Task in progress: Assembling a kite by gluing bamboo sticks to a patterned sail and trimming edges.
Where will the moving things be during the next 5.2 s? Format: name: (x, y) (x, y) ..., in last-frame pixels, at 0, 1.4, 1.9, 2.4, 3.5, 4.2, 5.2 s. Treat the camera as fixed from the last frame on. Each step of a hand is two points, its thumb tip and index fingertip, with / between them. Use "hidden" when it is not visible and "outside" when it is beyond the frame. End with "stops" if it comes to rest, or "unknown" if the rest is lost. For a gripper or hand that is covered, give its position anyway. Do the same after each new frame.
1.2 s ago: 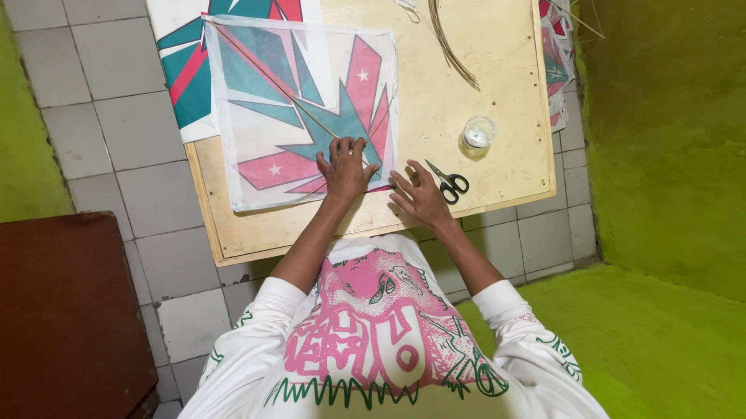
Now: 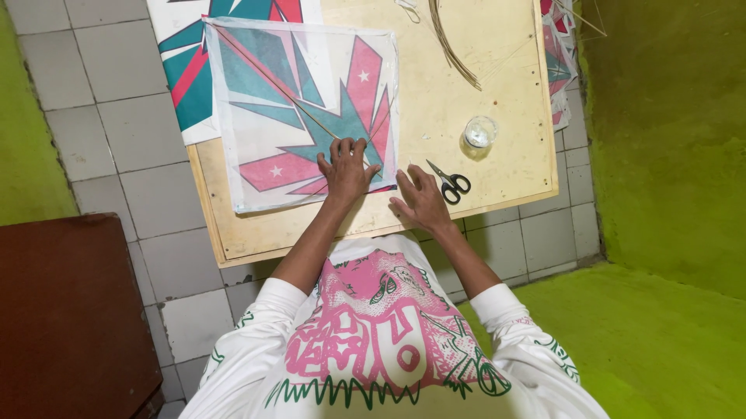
right hand: (393, 200)/(396, 175) (394, 204)/(395, 185) (385, 201)/(384, 182) (388, 200)/(389, 179) (380, 203)/(376, 178) (387, 183)/(392, 165) (380, 201)/(378, 178)

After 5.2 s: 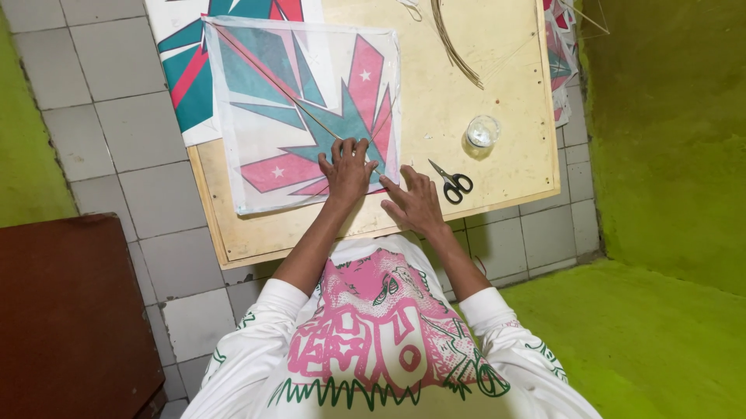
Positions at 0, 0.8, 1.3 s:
right hand: (384, 201)/(381, 178) (392, 188)/(396, 168) (394, 172)/(396, 164)

